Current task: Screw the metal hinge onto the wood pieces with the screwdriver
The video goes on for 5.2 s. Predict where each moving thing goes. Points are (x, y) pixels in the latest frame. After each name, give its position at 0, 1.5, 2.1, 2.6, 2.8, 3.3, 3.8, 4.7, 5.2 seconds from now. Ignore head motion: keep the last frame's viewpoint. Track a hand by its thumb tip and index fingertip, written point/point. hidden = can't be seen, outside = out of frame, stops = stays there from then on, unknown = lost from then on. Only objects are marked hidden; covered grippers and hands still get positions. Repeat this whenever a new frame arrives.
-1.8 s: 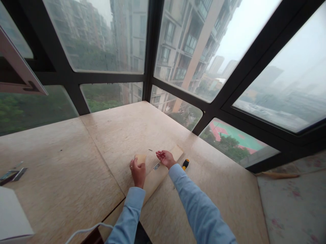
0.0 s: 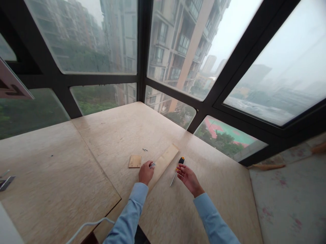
left hand: (153, 167)/(154, 163) (156, 165)/(154, 162) (156, 165)/(154, 164) (155, 162)/(154, 164) (155, 161)/(155, 164) (151, 160)/(151, 162) stops
right hand: (181, 168)/(180, 166) (190, 187)/(188, 184) stops

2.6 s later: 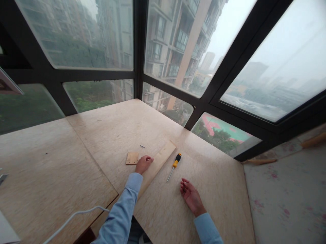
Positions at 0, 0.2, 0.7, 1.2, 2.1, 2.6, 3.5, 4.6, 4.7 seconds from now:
right hand: (184, 182)/(184, 180) (185, 182)/(184, 180) (185, 183)/(184, 180) (185, 183)/(184, 180) (185, 182)/(184, 179) (184, 183)/(184, 180) (184, 183)/(184, 180) (173, 164)/(177, 164) (172, 163)/(177, 164)

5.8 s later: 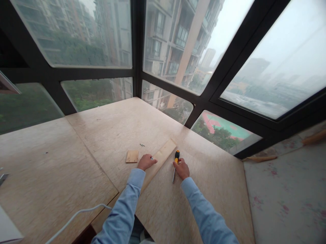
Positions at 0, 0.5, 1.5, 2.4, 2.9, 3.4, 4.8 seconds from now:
yellow and black screwdriver: (176, 162) (176, 162) hidden (172, 162) (164, 163) (166, 161) (163, 159)

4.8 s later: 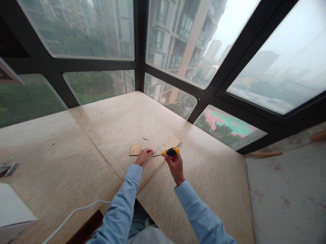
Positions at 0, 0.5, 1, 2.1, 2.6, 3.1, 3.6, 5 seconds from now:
yellow and black screwdriver: (167, 152) (167, 152) (164, 153) (165, 152) (163, 147) stops
right hand: (165, 155)/(167, 151) (165, 154)/(167, 151) (162, 155)/(164, 151) (163, 153)/(165, 150) (160, 148)/(162, 143) (158, 148)/(163, 137) (158, 147)/(166, 135) (160, 148)/(166, 140)

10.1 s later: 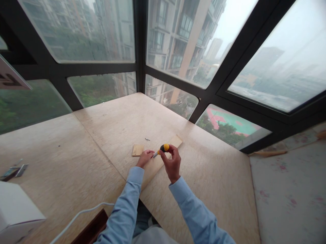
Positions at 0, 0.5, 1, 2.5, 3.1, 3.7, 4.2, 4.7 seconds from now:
right hand: (161, 151)/(167, 145) (161, 152)/(165, 144) (161, 152)/(167, 141) (162, 150)/(167, 144) (161, 150)/(165, 142) (160, 150)/(165, 141) stops

